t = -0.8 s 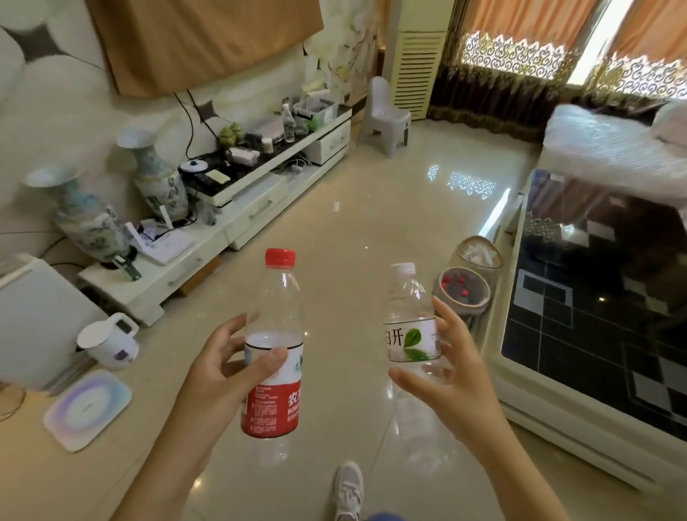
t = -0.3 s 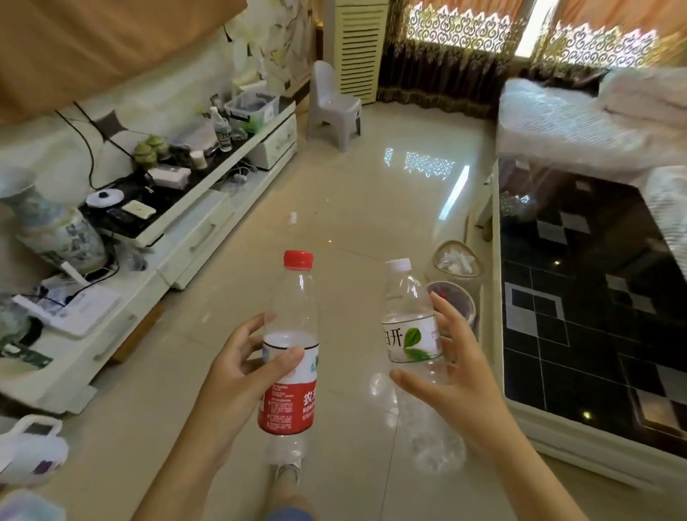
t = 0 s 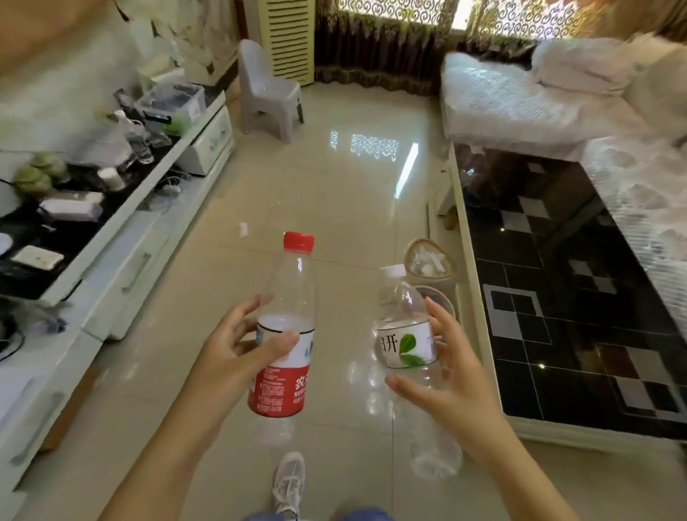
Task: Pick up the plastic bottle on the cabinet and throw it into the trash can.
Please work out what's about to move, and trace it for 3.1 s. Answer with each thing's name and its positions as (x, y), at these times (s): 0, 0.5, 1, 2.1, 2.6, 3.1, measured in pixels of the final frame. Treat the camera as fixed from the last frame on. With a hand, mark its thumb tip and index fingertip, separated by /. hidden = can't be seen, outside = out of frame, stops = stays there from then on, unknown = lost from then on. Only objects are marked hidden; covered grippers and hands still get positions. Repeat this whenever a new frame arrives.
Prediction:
clear plastic bottle with red cap and red label: (284, 343) (338, 197) (397, 146) (455, 246) (455, 276) (432, 292)
clear plastic bottle with white cap and green leaf label: (412, 370) (418, 236) (440, 172) (456, 256) (452, 306) (436, 303)
left hand: (300, 336)/(273, 291) (343, 190)/(334, 175) (408, 138)/(398, 135) (455, 246)/(460, 244) (450, 279)/(461, 272) (429, 292)/(439, 291)
right hand: (387, 386)/(421, 301) (401, 244)/(431, 198) (426, 172)/(457, 149) (448, 252)/(473, 260) (445, 302)/(465, 315) (431, 306)/(446, 310)

